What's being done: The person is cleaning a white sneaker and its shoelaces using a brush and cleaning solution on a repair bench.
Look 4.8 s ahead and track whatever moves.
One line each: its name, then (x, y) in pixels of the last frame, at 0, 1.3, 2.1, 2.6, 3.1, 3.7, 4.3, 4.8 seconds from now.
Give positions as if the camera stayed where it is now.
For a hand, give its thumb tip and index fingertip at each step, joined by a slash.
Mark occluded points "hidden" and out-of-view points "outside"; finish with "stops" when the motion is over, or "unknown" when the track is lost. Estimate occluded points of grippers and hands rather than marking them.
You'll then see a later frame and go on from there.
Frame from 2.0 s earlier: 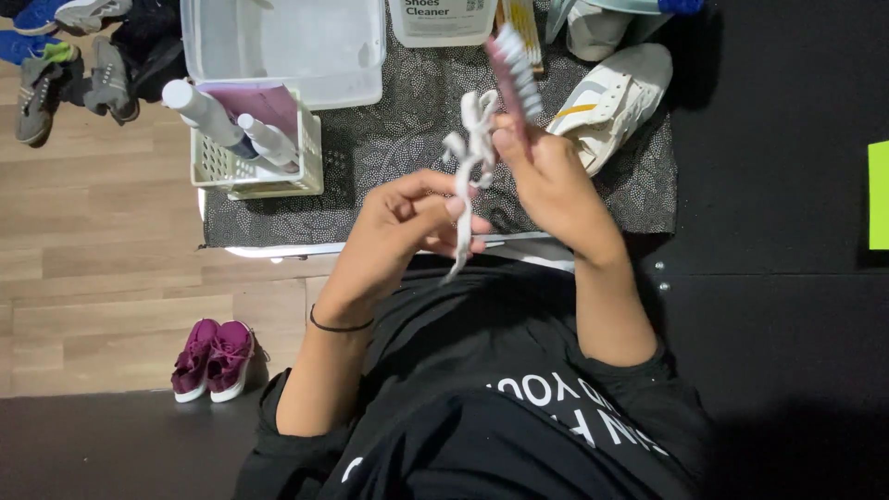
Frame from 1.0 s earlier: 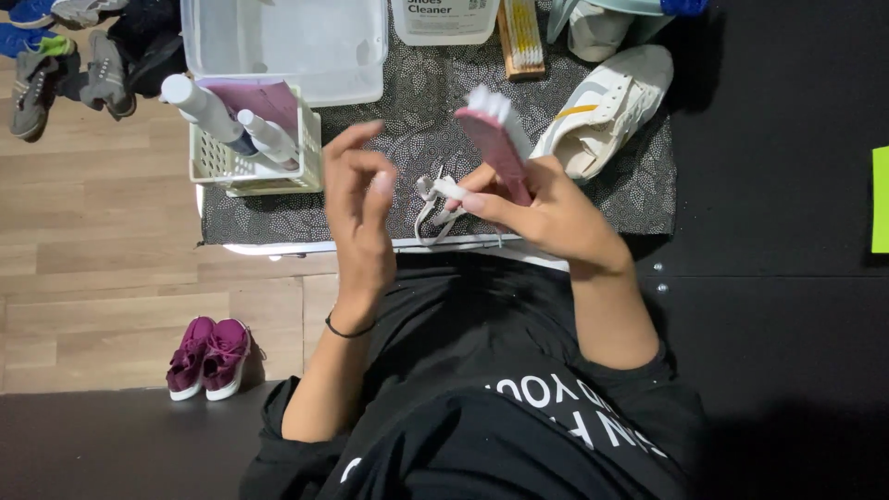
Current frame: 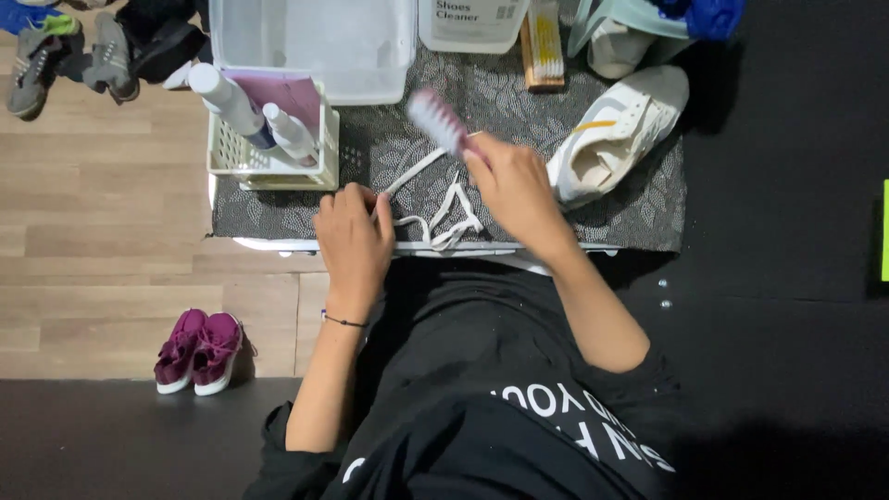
pink scrub brush with white bristles: (447, 131) (454, 150) (420, 182) (448, 147) (425, 189) (421, 175) (439, 159) (401, 202)
white shoelace: (431, 206) (423, 197) (416, 200) (418, 201) (416, 207) (415, 200) (416, 205) (417, 184)
left hand: (385, 195)/(372, 206) (384, 202)/(371, 213) (382, 208)/(370, 218) (377, 215)/(366, 223) (376, 215)/(365, 223) (373, 216)/(364, 225) stops
right hand: (463, 152)/(465, 159) (461, 179)/(450, 171) (444, 195)/(429, 184) (459, 174)/(446, 165) (445, 201)/(434, 193) (456, 184)/(447, 184) (454, 186)/(442, 176) (427, 210)/(419, 214)

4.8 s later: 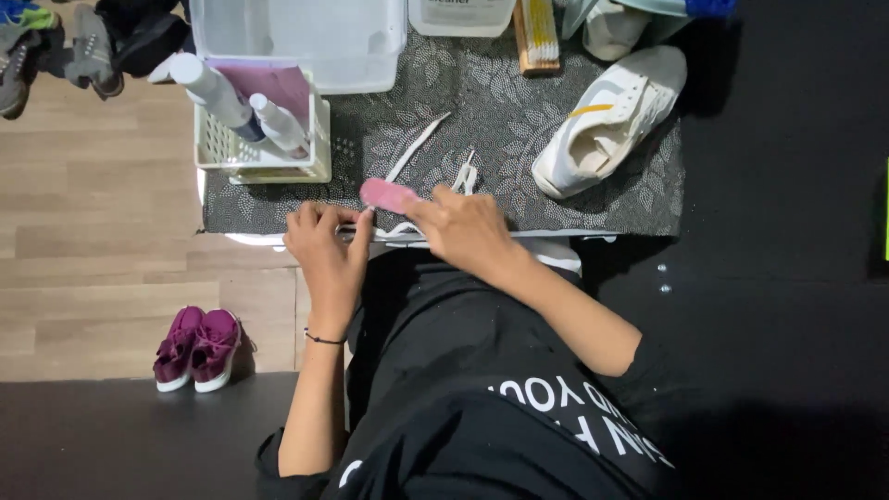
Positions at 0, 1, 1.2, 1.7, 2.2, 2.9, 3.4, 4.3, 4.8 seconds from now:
pink scrub brush with white bristles: (397, 199) (438, 148) (426, 169) (460, 128) (451, 136) (402, 119) (407, 115) hidden hidden
white shoelace: (413, 181) (411, 201) (410, 201) (415, 198) (412, 200) (411, 201) (414, 198) (419, 199) (426, 188)
left hand: (370, 215)/(357, 229) (369, 215)/(356, 231) (370, 216)/(356, 231) (370, 218)/(356, 232) (369, 216)/(355, 232) (377, 225)/(360, 232) (357, 209)/(356, 208) (373, 208)/(378, 200) (380, 200)/(388, 197)
right hand: (423, 207)/(415, 211) (453, 171)/(453, 171) (447, 189)/(445, 187) (465, 150)/(467, 156) (467, 159)/(460, 160) (434, 141)/(429, 144) (438, 140)/(426, 132) unknown

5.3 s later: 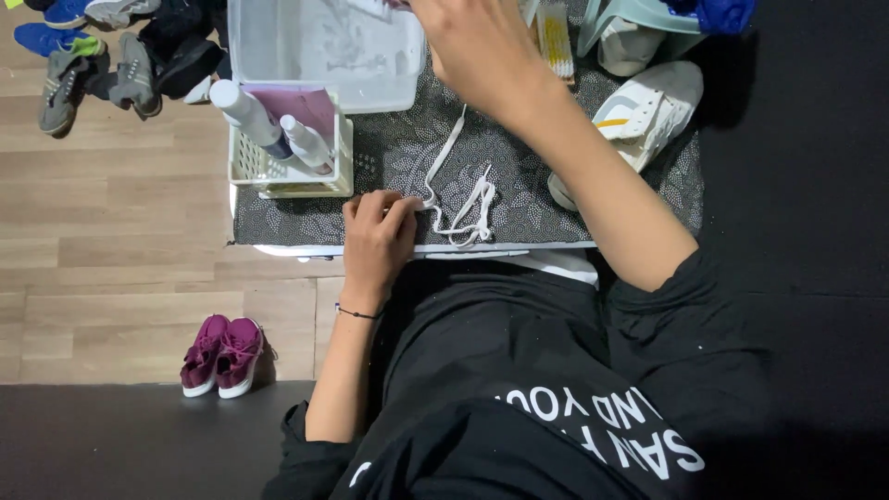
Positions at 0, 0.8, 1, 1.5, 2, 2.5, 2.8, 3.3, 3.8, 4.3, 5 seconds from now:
pink scrub brush with white bristles: (378, 6) (382, 26) (387, 24) (402, 34) (393, 61) (392, 28) (440, 4) (418, 15) (415, 24) (414, 180) (444, 180)
white shoelace: (453, 197) (451, 201) (450, 200) (454, 200) (452, 198) (452, 199) (453, 197) (445, 197) (448, 198) (432, 209) (434, 208)
left hand: (409, 206)/(416, 204) (399, 215)/(405, 207) (399, 214)/(402, 206) (408, 213)/(403, 209) (416, 213)/(403, 212) (421, 210)/(402, 217) (417, 213)/(408, 210) (406, 225)/(392, 229) (411, 214)/(399, 228) (393, 223)/(376, 214) (390, 223)/(374, 220)
right hand: (458, 30)/(425, 13) (463, 71)/(424, 40) (455, 68)/(420, 31) (453, 76)/(426, 26) (475, 86)/(426, 56) (428, 50)/(431, 59) (455, 30)/(451, 31) (444, 38)/(431, 8) (442, 38)/(430, 20) (438, 180)/(433, 173) (451, 189)/(453, 180)

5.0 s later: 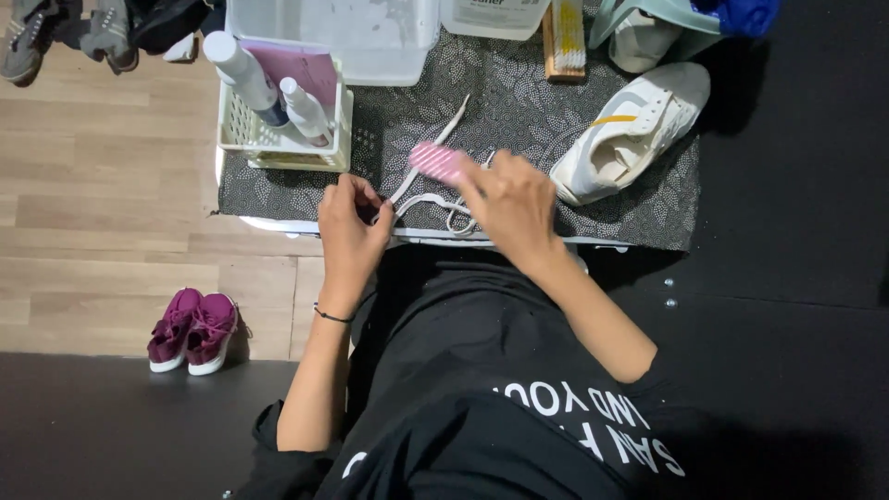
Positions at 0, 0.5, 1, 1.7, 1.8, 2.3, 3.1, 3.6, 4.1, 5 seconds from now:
pink scrub brush with white bristles: (446, 165) (448, 160) (431, 171) (426, 175) (431, 182) (494, 124) (449, 152) (423, 197) (500, 125) (499, 143)
white shoelace: (432, 193) (435, 186) (438, 182) (447, 165) (447, 164) (455, 174) (446, 177) (459, 169) stops
left hand: (386, 206)/(369, 201) (384, 205)/(370, 202) (386, 208)/(371, 201) (386, 207)/(373, 201) (387, 207)/(373, 201) (388, 208)/(381, 201) (386, 207)/(373, 200) (387, 209)/(372, 201) (398, 207)/(395, 204) (461, 204)/(425, 140)
right hand: (453, 175)/(455, 166) (462, 173)/(469, 174) (450, 185)/(444, 182) (444, 188)/(441, 186) (449, 194)/(448, 191) (508, 139)/(505, 134) (479, 172)/(490, 184) (443, 213)/(437, 211) (519, 147)/(518, 114) (525, 174)/(518, 146)

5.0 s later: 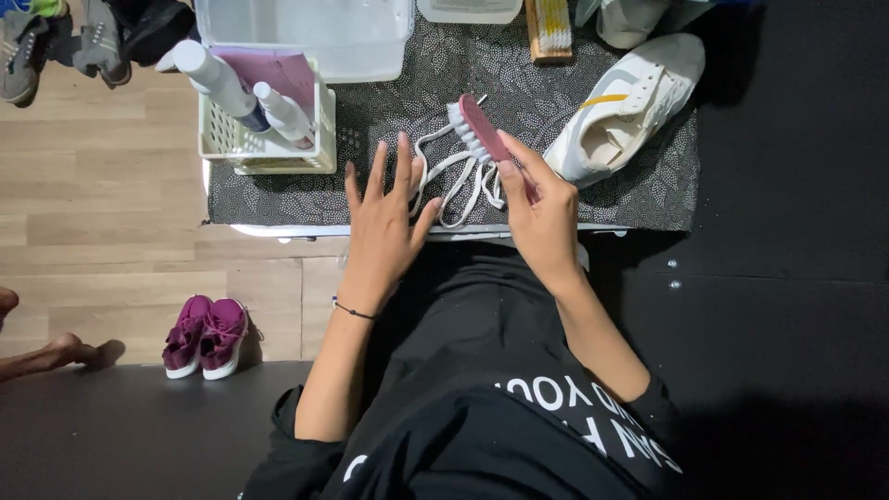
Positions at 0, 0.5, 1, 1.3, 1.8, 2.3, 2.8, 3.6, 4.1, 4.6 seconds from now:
pink scrub brush with white bristles: (481, 135) (516, 128) (478, 140) (473, 142) (560, 112) (585, 113) (543, 103) (407, 108) (416, 166) (421, 142)
white shoelace: (450, 167) (453, 163) (439, 186) (438, 194) (456, 184) (457, 185) (453, 193) (422, 199) (420, 195) (419, 191)
left hand: (448, 199)/(406, 136) (407, 186)/(367, 132) (396, 192)/(381, 146) (409, 213)/(399, 167) (381, 231)/(380, 188) (381, 225)/(389, 211) (389, 239)/(389, 249) (406, 208)/(379, 179) (417, 211)/(390, 189) (416, 215)/(389, 190)
right hand: (510, 164)/(500, 136) (536, 155)/(504, 165) (476, 189)/(458, 190) (445, 173)/(457, 220) (497, 146)/(483, 149) (511, 138)/(500, 141) (491, 140)/(492, 157) (434, 119)/(431, 92) (430, 169)/(422, 163) (430, 153)/(442, 150)

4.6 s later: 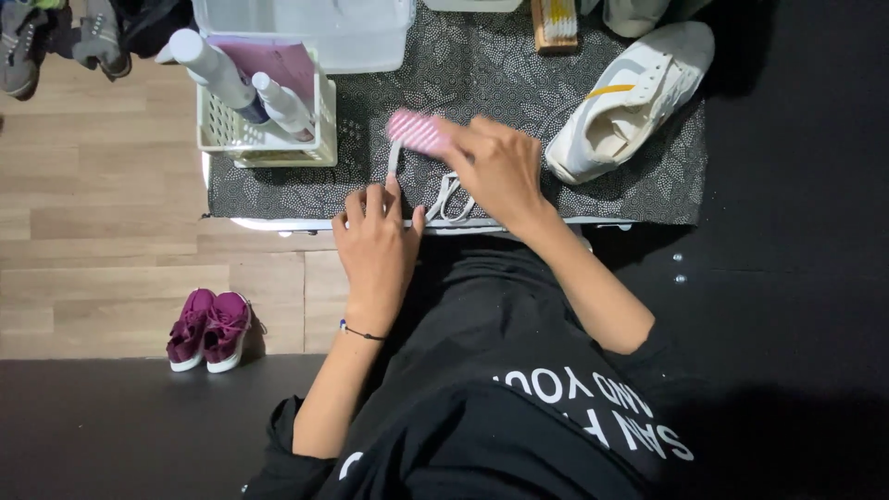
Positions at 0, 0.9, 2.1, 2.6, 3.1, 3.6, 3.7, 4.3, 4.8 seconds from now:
pink scrub brush with white bristles: (425, 135) (432, 118) (416, 152) (435, 101) (413, 166) (428, 126) (432, 119) (413, 138) (410, 96)
left hand: (419, 210)/(392, 184) (420, 207)/(394, 184) (417, 206)/(392, 183) (416, 209)/(388, 179) (420, 208)/(393, 183) (419, 208)/(390, 183) (419, 208)/(391, 185) (419, 209)/(392, 184) (395, 200)/(375, 198)
right hand: (434, 146)/(446, 143) (441, 135)/(443, 122) (431, 165)/(436, 155) (443, 119)/(452, 87) (425, 170)/(421, 156) (440, 133)/(435, 126) (446, 131)/(439, 115) (425, 150)/(426, 139) (417, 128)/(448, 144)

